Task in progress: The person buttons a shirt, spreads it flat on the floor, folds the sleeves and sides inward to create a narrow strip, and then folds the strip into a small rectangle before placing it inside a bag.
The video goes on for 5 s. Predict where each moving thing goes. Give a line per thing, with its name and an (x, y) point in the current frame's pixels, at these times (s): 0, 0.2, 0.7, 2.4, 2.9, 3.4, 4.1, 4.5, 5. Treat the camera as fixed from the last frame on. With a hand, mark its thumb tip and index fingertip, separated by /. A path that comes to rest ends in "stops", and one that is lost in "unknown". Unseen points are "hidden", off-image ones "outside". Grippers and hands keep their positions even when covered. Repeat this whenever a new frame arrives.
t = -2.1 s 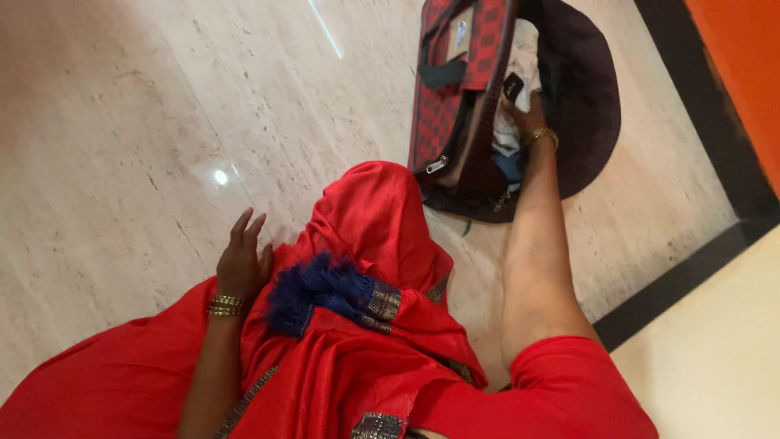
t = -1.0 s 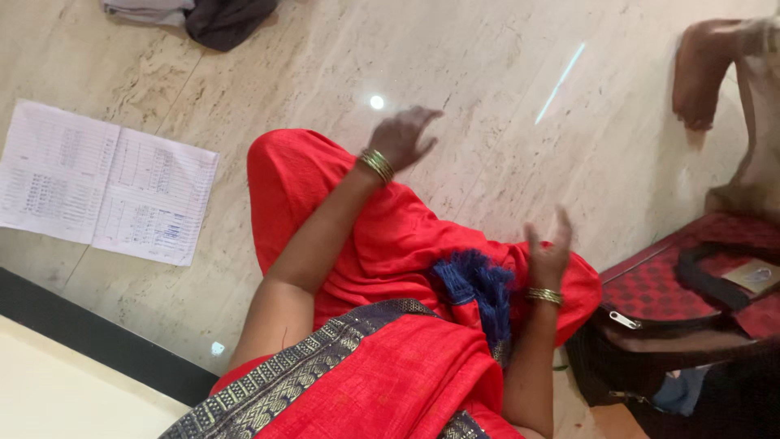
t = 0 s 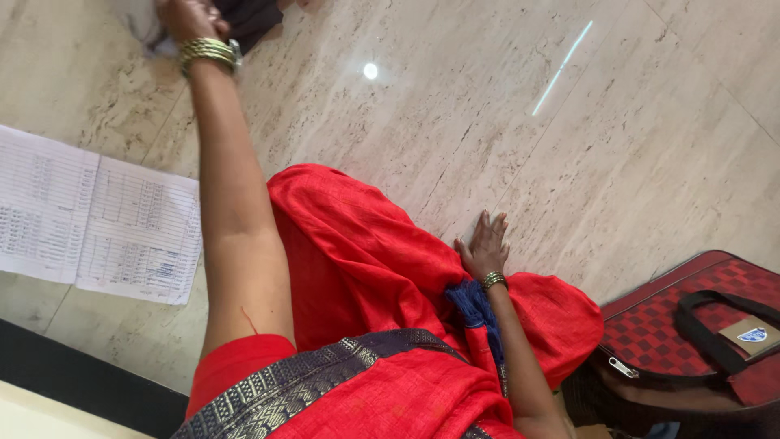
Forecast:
light blue checked shirt: (152, 24) (371, 52) (620, 280) hidden (596, 176) (516, 170) (507, 178) stops
left hand: outside (378, 73)/(386, 85) (535, 299)/(543, 277) unknown
right hand: (456, 242)/(488, 212) (462, 228)/(486, 207) (566, 284)/(592, 266) unknown

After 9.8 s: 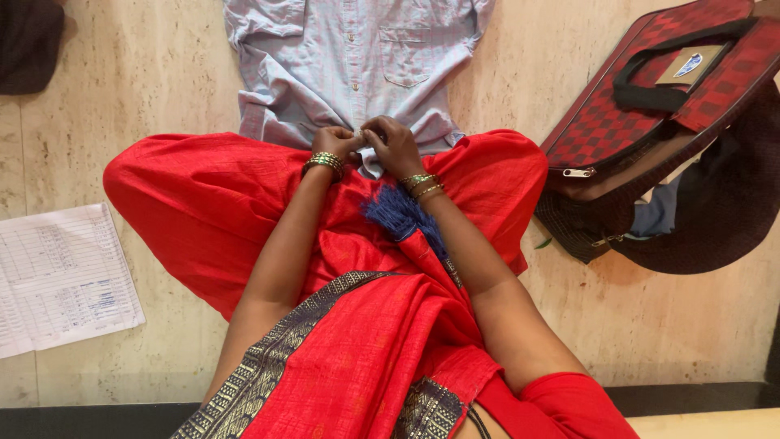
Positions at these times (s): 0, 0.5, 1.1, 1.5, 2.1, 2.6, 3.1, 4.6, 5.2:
left hand: (365, 137)/(357, 140) (366, 128)/(362, 126) (359, 123)/(352, 121) (361, 123)/(354, 120) (373, 125)/(367, 125) (356, 118)/(342, 123) (370, 131)/(367, 128) (367, 128)/(362, 121) (379, 138)/(371, 135)
right hand: (367, 132)/(367, 126) (371, 124)/(371, 119) (371, 132)/(366, 126) (372, 131)/(366, 126) (373, 133)/(372, 134) (352, 157)/(360, 154) (375, 123)/(376, 120) (376, 132)/(370, 127) (383, 123)/(380, 129)

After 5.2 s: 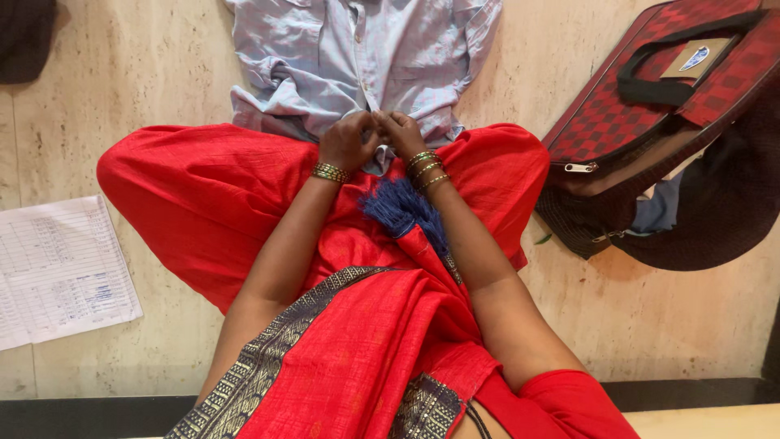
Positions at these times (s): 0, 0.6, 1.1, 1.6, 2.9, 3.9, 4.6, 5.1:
left hand: (376, 130)/(368, 126) (348, 97)/(345, 116) (355, 111)/(345, 109) (366, 117)/(358, 114) (362, 114)/(358, 109) (359, 107)/(348, 112) (368, 120)/(365, 120) (363, 117)/(353, 113)
right hand: (380, 114)/(377, 120) (365, 127)/(363, 138) (363, 125)/(368, 126) (372, 116)/(372, 112) (373, 122)/(369, 116) (353, 151)/(358, 142) (372, 114)/(373, 114) (368, 122)/(368, 118)

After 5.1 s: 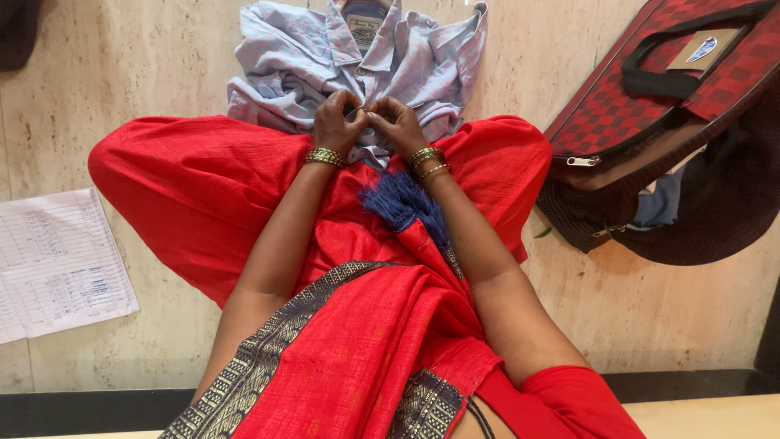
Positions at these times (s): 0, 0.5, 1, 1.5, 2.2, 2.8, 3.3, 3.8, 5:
light blue checked shirt: (356, 77) (357, 78) (355, 79) (357, 85) (359, 80) (355, 78) (355, 72) (378, 63) (386, 26)
left hand: (365, 110)/(354, 106) (367, 108)/(361, 105) (363, 105)/(357, 101) (346, 79)/(339, 76) (301, 44)/(264, 3) (295, 70)/(289, 55) (304, 73)/(284, 56) (256, 53)/(235, 64) outside
right hand: (370, 115)/(370, 112) (377, 111)/(372, 107) (375, 110)/(369, 107) (393, 99)/(393, 92) (420, 69)/(437, 41) (422, 73)/(437, 58) (434, 68)/(450, 68) (518, 81)/(528, 79) (445, 2)/outside

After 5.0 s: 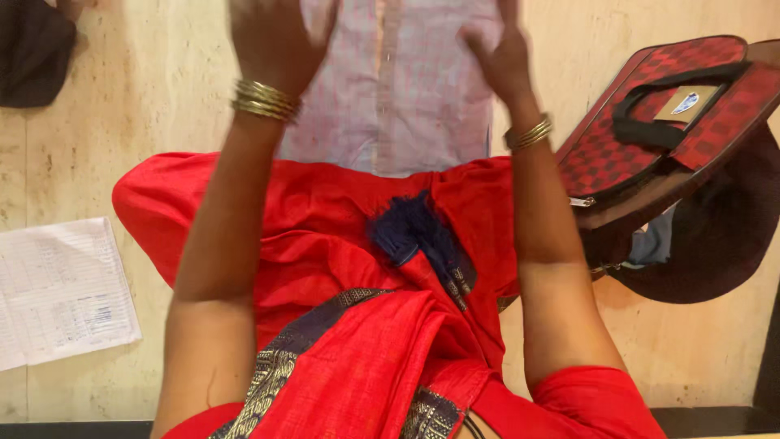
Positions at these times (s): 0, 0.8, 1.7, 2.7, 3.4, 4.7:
light blue checked shirt: (390, 85) (350, 105) (359, 104) (358, 109) stops
left hand: (347, 48)/outside (347, 180)/(341, 160) (364, 149)/(365, 143) (364, 151)/(367, 141) (371, 146)/(368, 141) (371, 143)/(372, 133)
right hand: (443, 64)/(473, 18) (410, 171)/(408, 173) (371, 151)/(384, 130) (384, 148)/(386, 141) (387, 148)/(384, 141) (378, 144)/(380, 143)

